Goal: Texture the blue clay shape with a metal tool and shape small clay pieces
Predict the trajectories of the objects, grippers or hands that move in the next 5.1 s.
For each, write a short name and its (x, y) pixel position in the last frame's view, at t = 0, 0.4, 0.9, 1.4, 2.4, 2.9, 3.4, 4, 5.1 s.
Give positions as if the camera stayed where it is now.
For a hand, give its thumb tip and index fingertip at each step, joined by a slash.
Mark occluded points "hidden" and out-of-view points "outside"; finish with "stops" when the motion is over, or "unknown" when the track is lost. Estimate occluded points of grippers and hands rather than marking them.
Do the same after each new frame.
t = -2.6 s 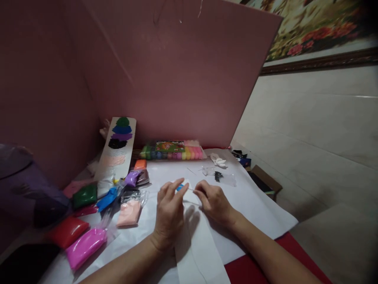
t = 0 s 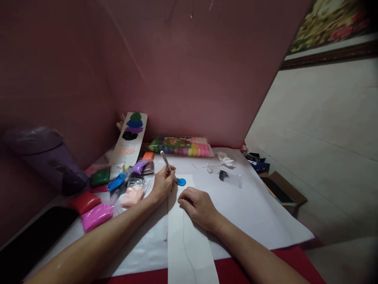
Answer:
small metal fork: (169, 167) (170, 167) (169, 164) (164, 162) (173, 162) (174, 160) (169, 156) (184, 176) (191, 159)
left hand: (177, 170)/(176, 169) (174, 170)/(176, 169) (175, 168)/(175, 166) (173, 165)/(171, 166) (181, 166)/(179, 166) (181, 166)/(179, 167) (177, 159)/(174, 160) (191, 180)/(191, 183) (193, 221)/(193, 218)
right hand: (181, 200)/(181, 204) (181, 201)/(181, 204) (182, 201)/(181, 204) (182, 200)/(181, 204) (181, 200)/(181, 202) (182, 200)/(181, 203) (182, 200)/(181, 203) (191, 188)/(188, 187) (184, 169)/(185, 168)

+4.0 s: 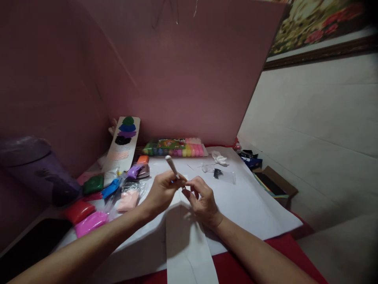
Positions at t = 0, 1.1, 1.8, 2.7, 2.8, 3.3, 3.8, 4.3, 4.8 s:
small metal fork: (178, 177) (185, 160) (183, 164) (192, 158) (190, 160) (182, 163) (182, 161) (187, 160) (182, 163)
left hand: (186, 181)/(186, 183) (191, 221)/(190, 218) (194, 222)/(191, 217) stops
right hand: (186, 188)/(184, 187) (179, 170)/(180, 169) (180, 174)/(180, 175) (184, 164)/(184, 166) (182, 166)/(182, 167) (178, 173)/(178, 174) (178, 171)/(177, 172) (180, 166)/(181, 167) (175, 173)/(176, 174)

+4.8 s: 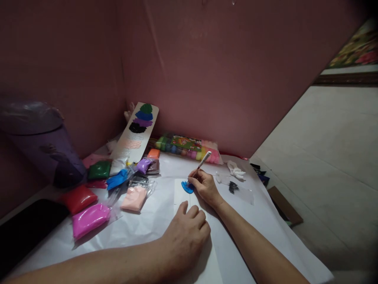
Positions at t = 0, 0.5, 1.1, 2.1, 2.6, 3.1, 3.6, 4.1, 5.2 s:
small metal fork: (198, 167) (196, 166) (208, 165) (214, 166) (205, 167) stops
right hand: (190, 177)/(190, 178) (189, 175)/(189, 177) (197, 171)/(197, 172) (203, 169)/(203, 170) (197, 175)/(197, 177) (194, 179)/(195, 182) (195, 181)/(195, 184) (199, 177)/(198, 180) (196, 178)/(196, 179)

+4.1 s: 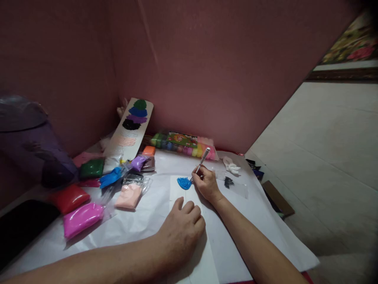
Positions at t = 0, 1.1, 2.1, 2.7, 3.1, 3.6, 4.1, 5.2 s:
small metal fork: (200, 165) (199, 164) (194, 163) (186, 169) (186, 168) (187, 167) (188, 168) (193, 167)
right hand: (194, 173)/(193, 176) (191, 174)/(191, 176) (186, 176)/(185, 177) (183, 178)/(180, 181) (180, 176)/(179, 179) (180, 175)/(178, 176) (182, 172)/(179, 173) (184, 175)/(183, 176)

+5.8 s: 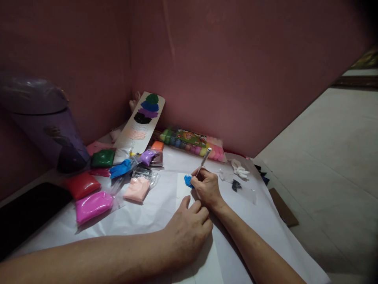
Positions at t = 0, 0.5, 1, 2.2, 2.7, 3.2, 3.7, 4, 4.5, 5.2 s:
small metal fork: (201, 166) (203, 166) (201, 166) (207, 164) (200, 166) (204, 164) (205, 165) (213, 163) (206, 164) (213, 164)
right hand: (194, 177)/(192, 178) (193, 174)/(192, 175) (195, 177)/(192, 179) (196, 172)/(195, 173) (192, 176)/(189, 178) (197, 173)/(194, 174) (199, 170)/(196, 171) (203, 168)/(202, 169) (198, 174)/(195, 174) (203, 168)/(201, 168)

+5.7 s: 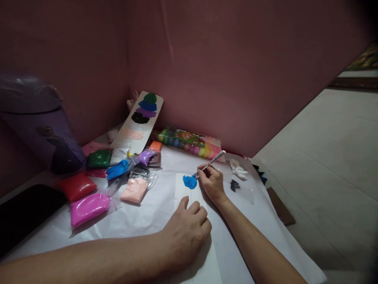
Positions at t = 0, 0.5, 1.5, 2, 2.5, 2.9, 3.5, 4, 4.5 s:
small metal fork: (209, 164) (212, 165) (211, 164) (207, 163) (205, 164) (204, 163) (201, 159) (234, 148) (214, 156)
right hand: (199, 169)/(198, 170) (200, 168)/(198, 168) (198, 167)/(197, 167) (195, 168)/(195, 168) (193, 171)/(195, 170) (193, 172)/(194, 171) (190, 168)/(194, 168) (215, 149)/(217, 151) (202, 163)/(204, 164)

